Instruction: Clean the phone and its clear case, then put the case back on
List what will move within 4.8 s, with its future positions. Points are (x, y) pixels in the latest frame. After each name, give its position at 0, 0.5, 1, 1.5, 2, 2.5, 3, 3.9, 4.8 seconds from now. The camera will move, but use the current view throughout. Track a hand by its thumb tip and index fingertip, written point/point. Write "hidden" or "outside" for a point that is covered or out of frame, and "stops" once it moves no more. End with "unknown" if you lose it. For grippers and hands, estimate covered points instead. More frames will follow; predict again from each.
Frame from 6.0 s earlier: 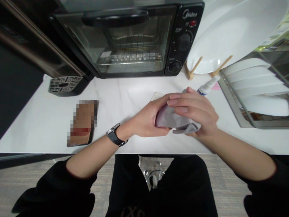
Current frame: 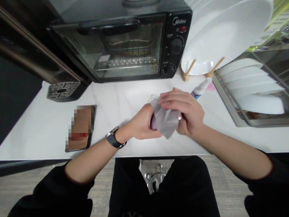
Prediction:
purple smartphone with black screen: (163, 118) (167, 121) (162, 120) (153, 110) (154, 106) (146, 98) (150, 102) stops
light gray cleaning cloth: (165, 116) (166, 112) (164, 116) (165, 100) (166, 86) (147, 105) (153, 98) (156, 109) (149, 119)
left hand: (168, 134)/(168, 117) (165, 131)/(165, 118) (170, 132)/(170, 121) (161, 112)/(172, 107) (148, 82)/(168, 90) (137, 82)/(149, 78) (138, 85)/(153, 81) (140, 86)/(153, 81) (140, 88)/(152, 83)
right hand: (176, 115)/(162, 107) (179, 115)/(161, 100) (174, 132)/(155, 121) unknown

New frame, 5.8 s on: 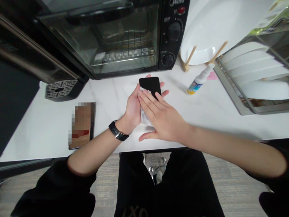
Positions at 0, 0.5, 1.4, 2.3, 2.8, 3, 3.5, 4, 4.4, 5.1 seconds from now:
purple smartphone with black screen: (151, 96) (151, 98) (152, 96) (154, 100) (144, 89) (139, 87) (151, 93) (144, 89) (139, 90) (154, 98)
light gray cleaning cloth: (146, 108) (161, 107) (147, 111) (153, 95) (149, 106) (150, 102) (155, 93) (147, 106) (149, 100) (151, 99)
left hand: (142, 82)/(154, 77) (141, 82)/(151, 76) (139, 81)/(149, 75) (146, 82)/(154, 77) (129, 78)/(136, 69) (124, 78)/(131, 68) (139, 83)/(144, 72) (128, 77)/(137, 68) (124, 77)/(132, 68) (141, 82)/(151, 76)
right hand: (137, 142)/(139, 97) (154, 140)/(155, 99) (152, 149)/(139, 105) (149, 122)/(146, 82) (153, 139)/(138, 108) (152, 131)/(141, 97) (150, 117)/(146, 79) (151, 143)/(134, 108) (153, 123)/(140, 95) (150, 129)/(139, 91)

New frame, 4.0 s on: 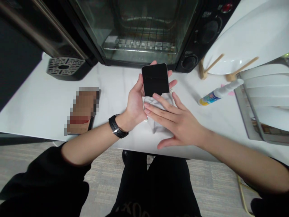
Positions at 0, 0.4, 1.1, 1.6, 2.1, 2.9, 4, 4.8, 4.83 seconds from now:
purple smartphone with black screen: (157, 89) (151, 88) (164, 101) (157, 92) (168, 103) (163, 101) (164, 101) (164, 101) (165, 103)
light gray cleaning cloth: (158, 110) (163, 105) (165, 102) (169, 95) (171, 99) (176, 91) (176, 91) (175, 95) (175, 94)
left hand: (144, 72)/(155, 64) (139, 70)/(149, 62) (155, 80)/(167, 76) (147, 73)/(158, 67) (160, 82)/(171, 79) (155, 81)/(167, 75) (156, 80)/(170, 74) (155, 80)/(169, 75) (157, 82)/(172, 79)
right hand: (154, 149)/(144, 108) (161, 129)/(155, 96) (156, 133)/(154, 91) (166, 117)/(163, 89) (160, 126)/(164, 84) (171, 114)/(174, 76) (169, 112)/(172, 78) (168, 119)/(170, 81) (168, 119)/(171, 79)

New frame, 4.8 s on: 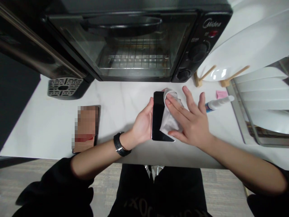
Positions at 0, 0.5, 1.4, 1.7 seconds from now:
purple smartphone with black screen: (163, 116) (160, 110) (157, 106) (164, 116)
light gray cleaning cloth: (171, 114) (159, 127) (159, 128) (165, 118)
left hand: (154, 98)/(168, 92) (148, 94)/(160, 87) (143, 90)/(154, 82) (153, 97)/(165, 92)
right hand: (166, 137)/(167, 101) (159, 160)/(149, 128) (156, 164)/(147, 130) (159, 150)/(161, 105)

